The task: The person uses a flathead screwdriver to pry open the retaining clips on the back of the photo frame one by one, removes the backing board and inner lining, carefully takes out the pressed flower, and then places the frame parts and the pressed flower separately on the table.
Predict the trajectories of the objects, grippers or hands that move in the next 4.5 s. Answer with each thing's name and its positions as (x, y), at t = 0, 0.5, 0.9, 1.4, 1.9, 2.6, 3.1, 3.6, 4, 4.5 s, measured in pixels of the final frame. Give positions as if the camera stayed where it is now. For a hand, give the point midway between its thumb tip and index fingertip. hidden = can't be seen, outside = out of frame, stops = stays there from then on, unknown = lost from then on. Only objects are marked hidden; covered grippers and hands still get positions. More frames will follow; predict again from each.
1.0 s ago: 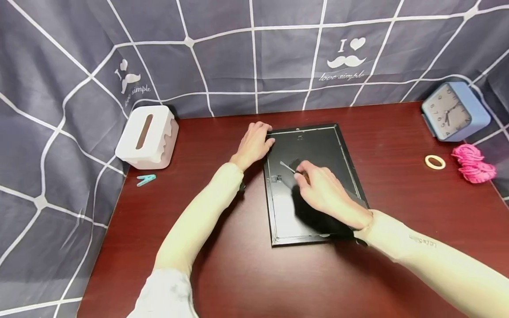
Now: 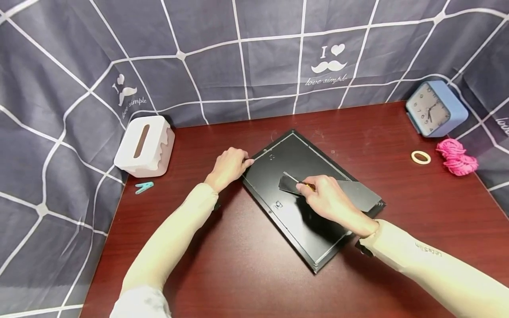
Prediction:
black photo frame with white mat: (307, 196) (316, 199) (321, 197) (319, 187) (319, 187) (319, 187) (317, 185) stops
black backing board with stand: (307, 196) (315, 199) (321, 197) (318, 187) (318, 187) (318, 187) stops
yellow-handled flathead screwdriver: (309, 186) (298, 187) (286, 191) (280, 194) (276, 192) (270, 192) (268, 194) (267, 195) (266, 195) (272, 195)
left hand: (252, 164) (252, 189) (259, 200) (264, 204) (261, 187) stops
right hand: (304, 191) (293, 187) (283, 191) (279, 195) (278, 191) (276, 193) (274, 200) (276, 201) (275, 202) (280, 198)

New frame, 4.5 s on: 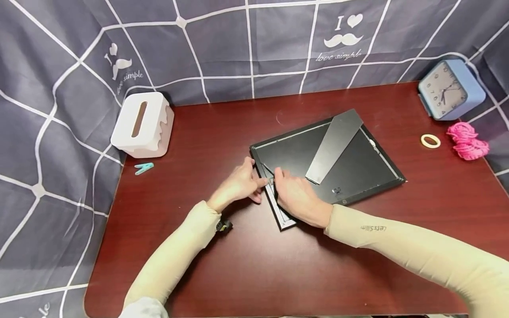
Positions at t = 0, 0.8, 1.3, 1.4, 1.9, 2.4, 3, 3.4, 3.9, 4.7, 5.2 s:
black photo frame with white mat: (324, 168) (323, 170) (317, 176) (315, 179) (307, 184) (305, 184) (297, 180) (290, 174) stops
black backing board with stand: (324, 168) (319, 170) (313, 176) (310, 179) (303, 184) (301, 184) (293, 179) (287, 174) (287, 173) (293, 171) (293, 171)
yellow-handled flathead screwdriver: (281, 180) (418, 184) (479, 204) (477, 205) stops
left hand: (265, 170) (272, 146) (256, 161) (253, 166) (245, 183) (246, 198) (247, 215) stops
right hand: (286, 183) (411, 178) (477, 195) (476, 197) (473, 196) (344, 217) (341, 210) (338, 197) (305, 186) (328, 189) (341, 203)

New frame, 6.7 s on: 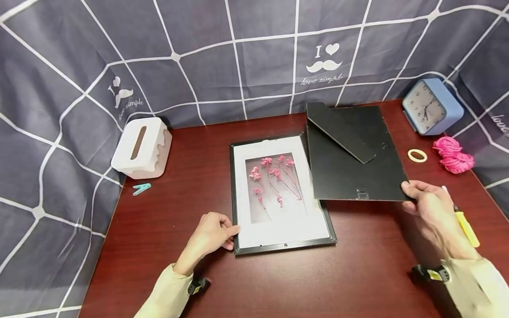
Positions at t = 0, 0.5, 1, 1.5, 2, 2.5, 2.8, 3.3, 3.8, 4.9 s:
left hand: (239, 233) (236, 233) (236, 233) (236, 232) (235, 232) (234, 232) (235, 221) stops

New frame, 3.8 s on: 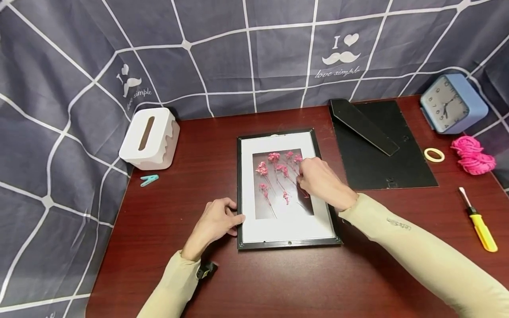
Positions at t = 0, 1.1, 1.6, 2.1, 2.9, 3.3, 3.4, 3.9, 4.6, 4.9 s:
branched pink pressed flower sprig: (294, 172) (297, 172) (327, 175) (393, 196) (426, 208) (442, 214) stops
right hand: (307, 182) (307, 177) (336, 184) (402, 208) unknown

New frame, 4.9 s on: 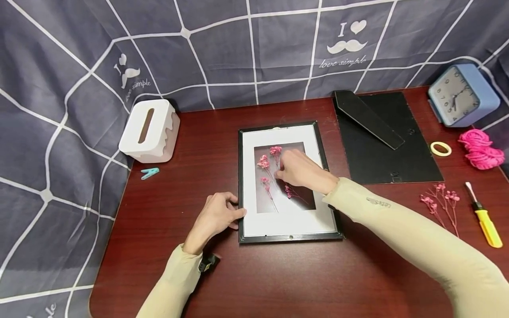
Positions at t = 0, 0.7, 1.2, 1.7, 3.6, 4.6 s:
single-stem pink pressed flower: (278, 165) (277, 164) (288, 160) (327, 171) (416, 203) (417, 205)
right hand: (286, 177) (286, 172) (298, 172) (333, 184) (420, 215) (299, 187)

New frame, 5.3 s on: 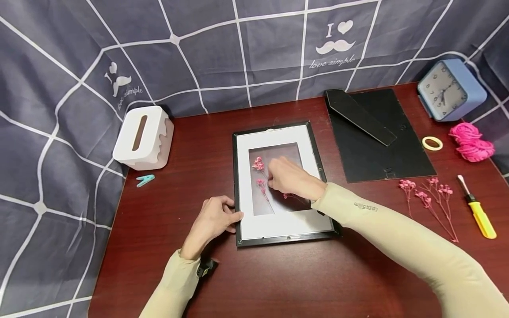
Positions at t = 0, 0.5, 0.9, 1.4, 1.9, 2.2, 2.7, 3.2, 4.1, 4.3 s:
pale pink clustered pressed flower: (263, 173) (263, 172) (263, 171) (272, 167) (290, 169) (313, 177) (365, 195) (393, 200) stops
right hand: (275, 186) (276, 182) (274, 184) (285, 183) (305, 188) (326, 197) (373, 215) (402, 219) (387, 207) (365, 201)

